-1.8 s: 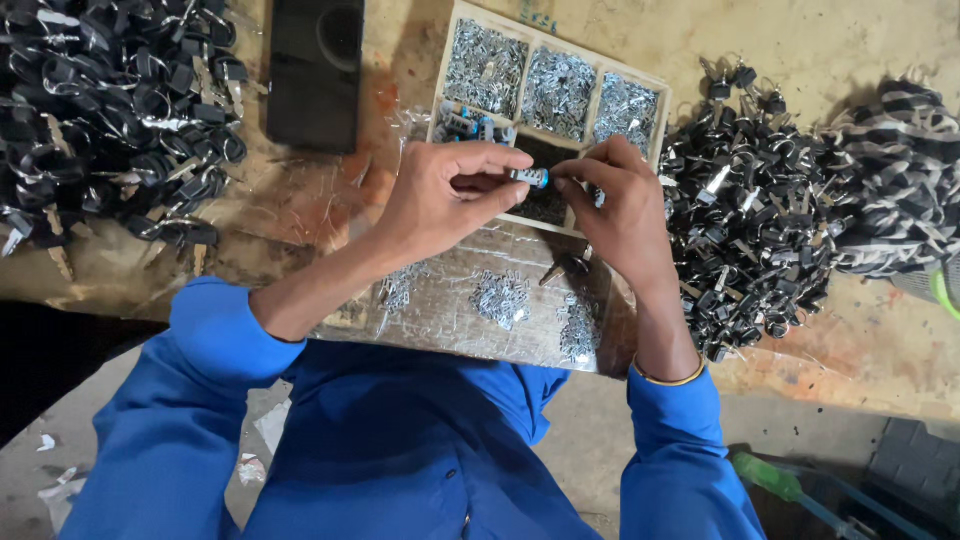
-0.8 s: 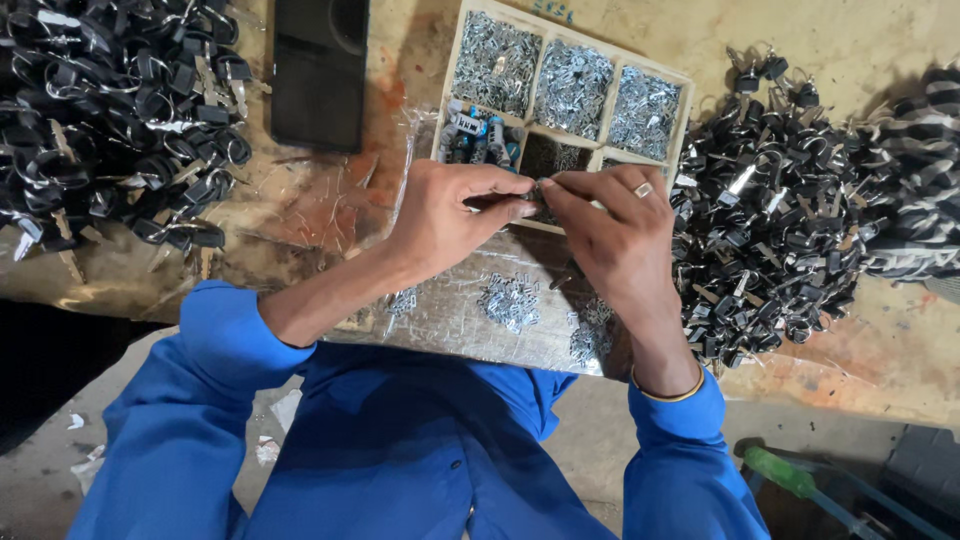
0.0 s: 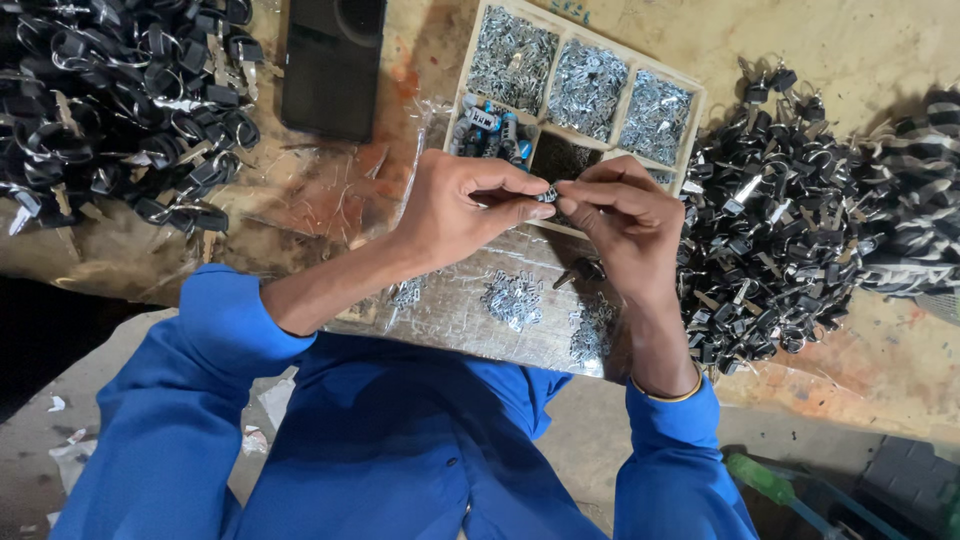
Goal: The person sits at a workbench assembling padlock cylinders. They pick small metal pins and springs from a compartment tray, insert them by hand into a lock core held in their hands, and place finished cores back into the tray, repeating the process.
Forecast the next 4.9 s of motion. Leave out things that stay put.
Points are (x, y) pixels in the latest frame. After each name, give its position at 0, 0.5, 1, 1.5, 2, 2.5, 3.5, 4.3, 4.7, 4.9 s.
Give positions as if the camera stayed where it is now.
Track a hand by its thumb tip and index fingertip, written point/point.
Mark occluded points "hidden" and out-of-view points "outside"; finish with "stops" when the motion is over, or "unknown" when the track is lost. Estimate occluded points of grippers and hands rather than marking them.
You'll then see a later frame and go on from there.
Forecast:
right hand: (560, 208)/(564, 184) (576, 195)/(572, 174) (567, 202)/(563, 192) (571, 201)/(568, 190) (554, 206)/(547, 193) (575, 182)/(581, 175) (560, 200)/(563, 183) (569, 207)/(565, 186) (569, 196)/(570, 183) (565, 204)/(564, 187)

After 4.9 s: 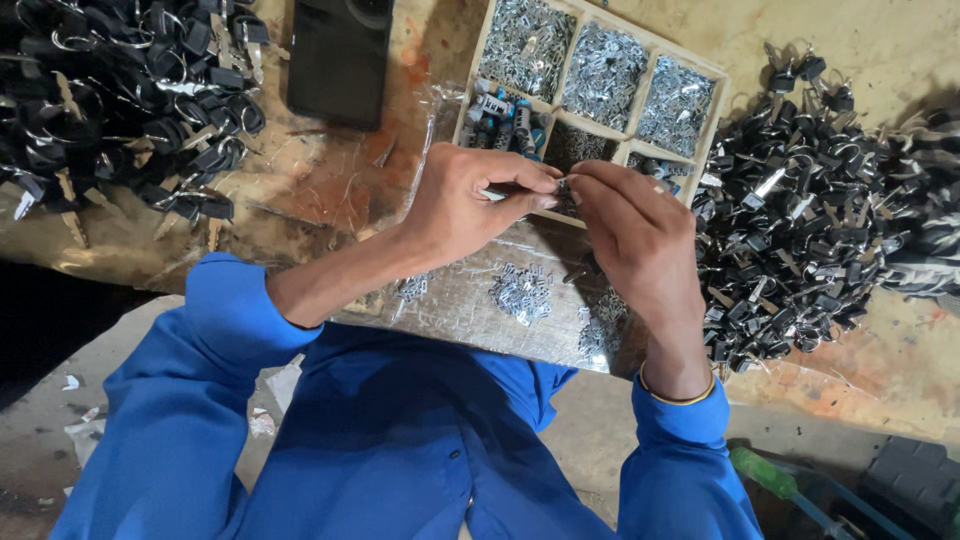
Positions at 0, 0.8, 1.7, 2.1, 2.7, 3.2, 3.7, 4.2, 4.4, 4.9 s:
metal lock core with blue cap: (561, 186) (568, 180) (568, 185) (566, 183) (569, 185) (567, 175) (515, 250) (470, 333) stops
left hand: (548, 196)/(549, 182) (550, 191)/(550, 176) (544, 192)/(549, 178) (545, 192)/(551, 178) (548, 198)/(549, 184) (549, 187)/(544, 172) (498, 264)/(495, 247) (459, 346)/(458, 324) (462, 346)/(459, 326) (467, 345)/(464, 326)
right hand: (578, 198)/(578, 180) (589, 182)/(593, 169) (586, 186)/(583, 172) (585, 179)/(582, 168) (597, 175)/(602, 164) (591, 273)/(596, 258) (560, 337)/(582, 323) (535, 355)/(540, 351) (539, 361)/(544, 360) (502, 341)/(518, 315)

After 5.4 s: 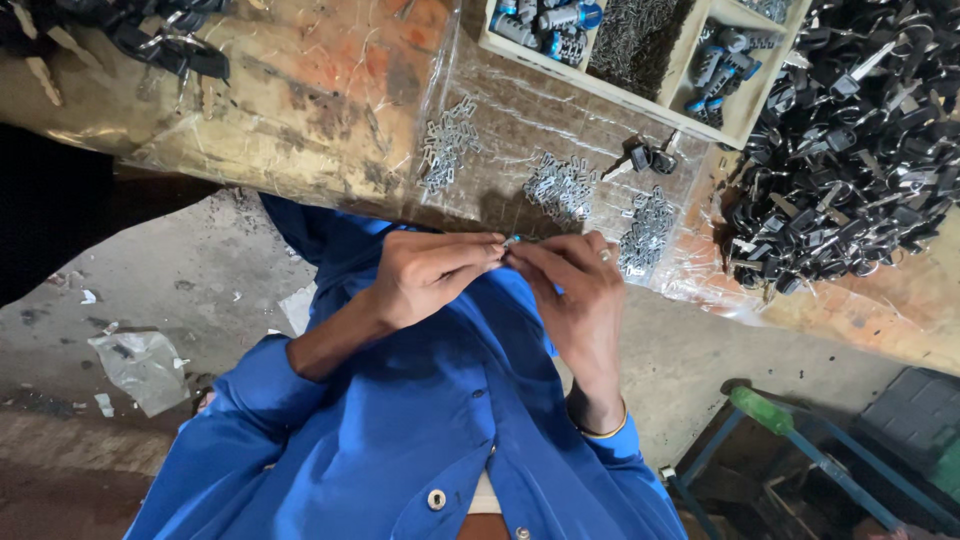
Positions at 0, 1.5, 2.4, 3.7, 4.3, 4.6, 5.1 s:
metal lock core with blue cap: (507, 243) (496, 236) (496, 234) (523, 264) (515, 257) (507, 243) (513, 240)
left hand: (493, 263)/(491, 251) (492, 245)/(493, 222) (499, 238)/(500, 216) (502, 278)/(506, 268) (496, 267)/(501, 252) (489, 258)/(494, 239) (492, 255)/(498, 238)
right hand: (516, 263)/(521, 248) (461, 255)/(465, 236) (444, 223)/(443, 194) (534, 284)/(543, 279) (556, 268)/(589, 240) (551, 275)/(562, 265) (523, 257)/(541, 233)

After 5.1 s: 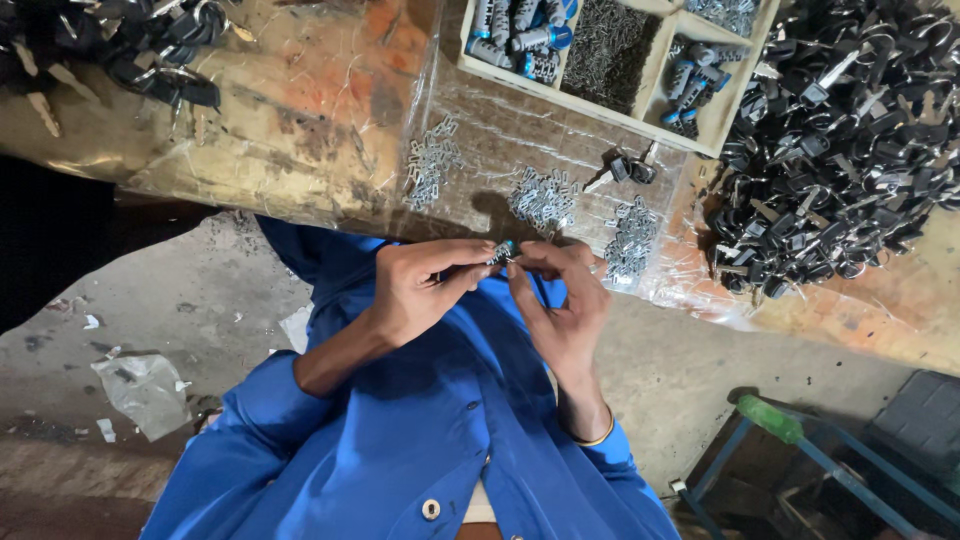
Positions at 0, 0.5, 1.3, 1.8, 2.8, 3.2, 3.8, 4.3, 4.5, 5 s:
metal lock core with blue cap: (502, 252) (506, 266) (503, 254) (502, 262) (503, 248) (440, 221) (483, 241) (489, 240) (492, 243) (488, 280)
left hand: (483, 267)/(488, 250) (487, 280)/(492, 263) (487, 271)/(487, 250) (488, 275)/(486, 256) (481, 267)/(485, 249) (431, 242)/(423, 223) (471, 261)/(469, 241) (476, 261)/(476, 243) (472, 265)/(476, 250) (485, 286)/(484, 270)
right hand: (512, 268)/(529, 244) (531, 285)/(531, 260) (514, 271)/(527, 257) (582, 253)/(612, 225) (505, 268)/(524, 248) (479, 220)/(480, 178) (534, 252)/(539, 237) (498, 258)/(514, 234) (494, 261)/(516, 239) (498, 294)/(501, 267)

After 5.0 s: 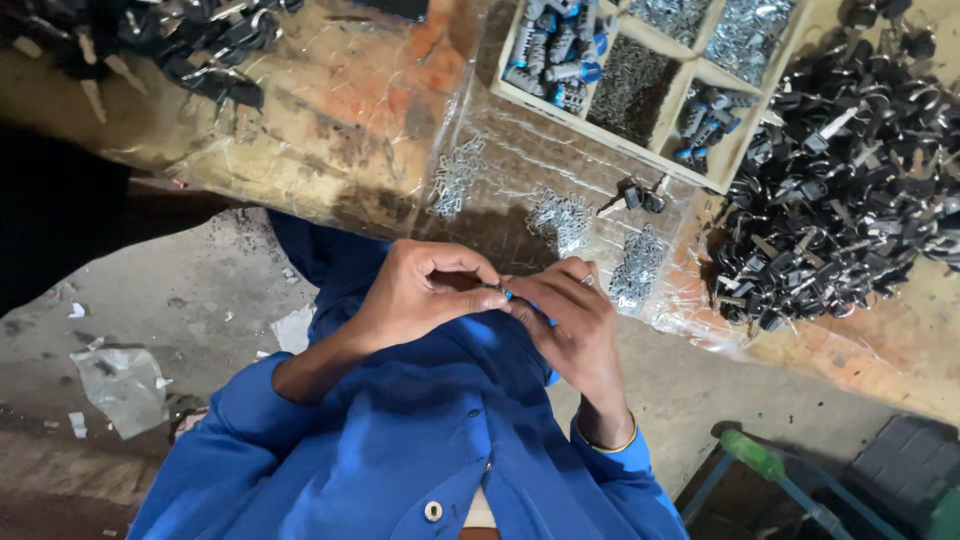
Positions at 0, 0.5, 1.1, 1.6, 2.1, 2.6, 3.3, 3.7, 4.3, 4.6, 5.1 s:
metal lock core with blue cap: hidden hidden hidden hidden hidden hidden hidden (672, 27) (618, 87) (612, 92) (615, 99)
pair of black-headed keys on a ring: hidden hidden (601, 296) (552, 288) hidden hidden hidden hidden hidden hidden hidden
pair of black-headed keys on a ring: hidden hidden hidden hidden hidden (733, 258) (648, 210) (637, 209) stops
left hand: (494, 298)/(494, 283) (497, 296)/(438, 282) (498, 279)/(438, 267) (502, 287)/(441, 275) (486, 370)/(480, 344) (616, 203)/(616, 188) (676, 139)/(685, 136) (670, 57)/(710, 20) (610, 104)/(625, 73) (612, 112)/(615, 83) (612, 118)/(612, 91)
right hand: (506, 307)/(512, 280) (607, 224)/(621, 194) (572, 308)/(594, 281) (532, 311)/(533, 294) (794, 194)/(817, 158) (719, 249)/(735, 254) (635, 213)/(651, 200) (633, 133)/(643, 109) (658, 86)/(665, 69) (635, 103)/(641, 84) (646, 98)/(648, 84)

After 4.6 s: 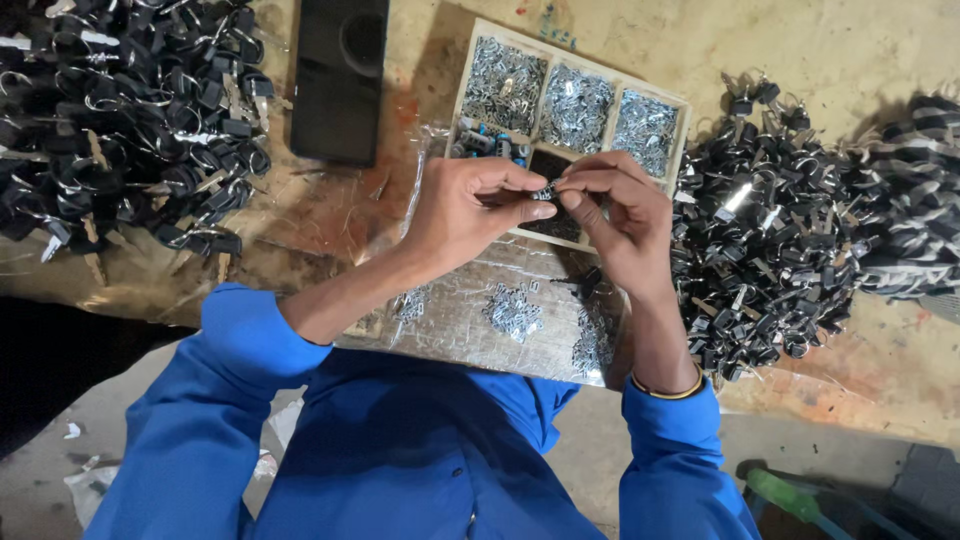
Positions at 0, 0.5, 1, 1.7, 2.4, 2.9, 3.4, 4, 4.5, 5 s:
right hand: (564, 199)/(565, 185) (570, 196)/(570, 185) (563, 202)/(564, 188) (572, 201)/(566, 183) (580, 194)/(591, 176) (571, 204)/(572, 190) (561, 205)/(564, 191) (560, 207)/(562, 193) (564, 197)/(566, 191) (576, 196)/(580, 181)

